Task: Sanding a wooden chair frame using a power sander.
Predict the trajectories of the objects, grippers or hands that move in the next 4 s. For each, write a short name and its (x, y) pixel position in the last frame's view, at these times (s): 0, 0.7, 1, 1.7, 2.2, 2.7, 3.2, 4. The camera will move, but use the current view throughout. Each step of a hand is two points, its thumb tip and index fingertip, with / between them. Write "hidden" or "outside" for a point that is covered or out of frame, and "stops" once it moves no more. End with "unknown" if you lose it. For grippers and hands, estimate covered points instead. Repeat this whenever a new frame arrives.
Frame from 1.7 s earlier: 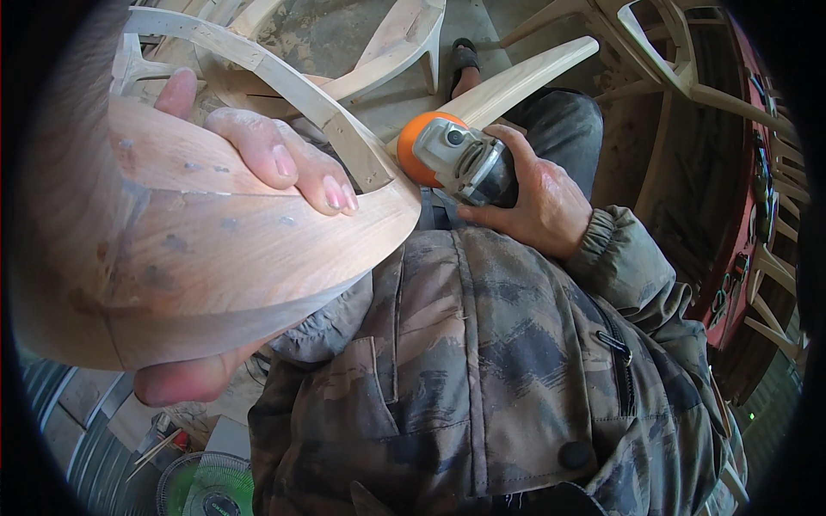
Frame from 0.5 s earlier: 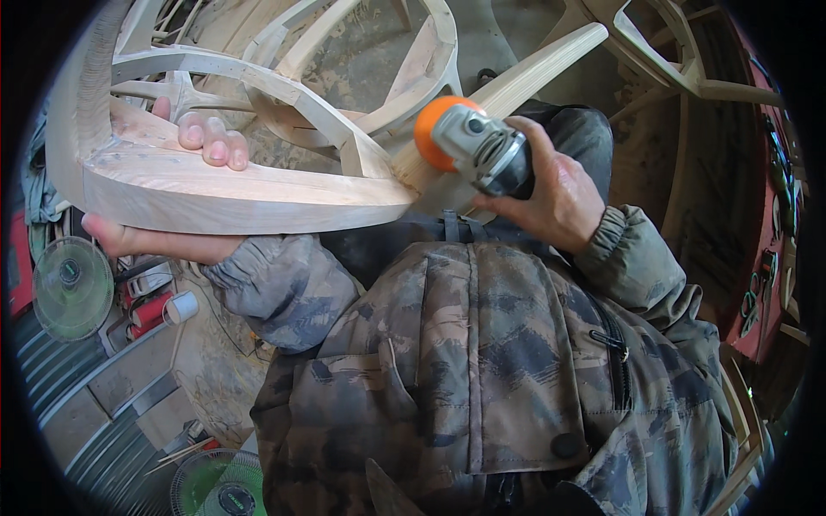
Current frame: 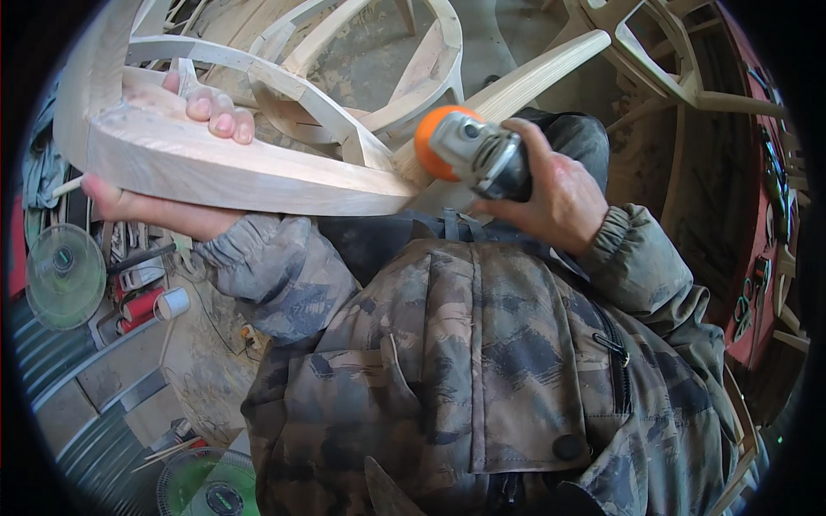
pale wooden chair frame: (277, 129) (272, 119) (277, 114) (281, 103) (269, 112) (269, 124) (284, 122) (287, 118)
power sander with orange disc: (480, 155) (463, 143) (475, 135) (479, 126) (616, 44) (492, 102) (453, 125) (589, 38)
left hand: (80, 212)/(175, 73) (85, 140)/(162, 65) (84, 128)/(162, 58) (81, 137)/(159, 67) (75, 137)/(150, 70) (137, 148)/(175, 112) (149, 133)/(192, 104) (151, 136)/(194, 108)
right hand: (489, 212)/(508, 133) (469, 197)/(496, 110) (476, 190)/(504, 104) (480, 178)/(510, 100) (593, 64)/(620, 46) (494, 159)/(524, 61) (463, 182)/(478, 84) (554, 72)/(595, 28)

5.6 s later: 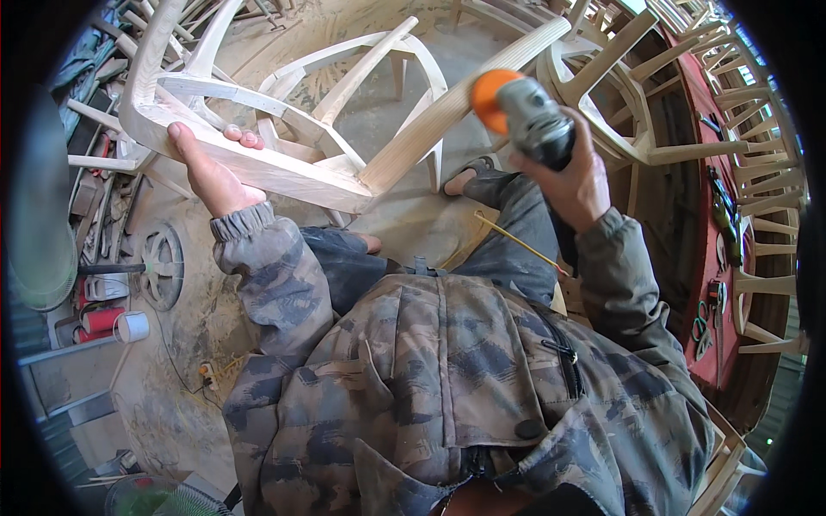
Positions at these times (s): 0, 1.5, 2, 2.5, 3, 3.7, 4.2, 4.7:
pale wooden chair frame: (290, 135) (298, 131) (325, 151) (356, 150) (382, 140) (505, 125) (343, 98) (275, 134)
power sander with orange disc: (536, 126) (545, 124) (526, 185) (562, 201) (563, 206) (596, 216) (616, 223) (607, 211)
left hand: (173, 125)/(207, 114) (195, 124)/(220, 118) (295, 170)/(298, 130) (482, 276)/(459, 232) (232, 183)/(361, 83) (549, 38)/(538, 56) unknown
right hand: (514, 164)/(555, 114) (527, 156)/(559, 116) (516, 214)/(544, 170) (547, 221)/(571, 198) (548, 220)/(572, 205) (535, 235)/(554, 222) (613, 210)/(618, 210) (643, 209)/(614, 180)

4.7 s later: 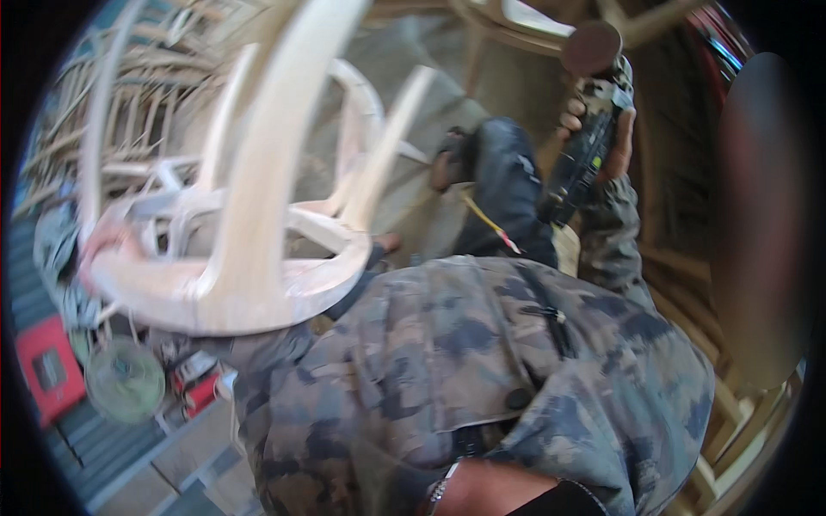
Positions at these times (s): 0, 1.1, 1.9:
pale wooden chair frame: (239, 226) (368, 192) (368, 192)
power sander with orange disc: (589, 129) (623, 210) (505, 184)
left hand: (78, 242)/(89, 210) (533, 270)/(522, 234) (502, 249)/(481, 222)
right hand: (631, 110)/(581, 88) (661, 209)/(631, 180) (527, 168)/(500, 162)

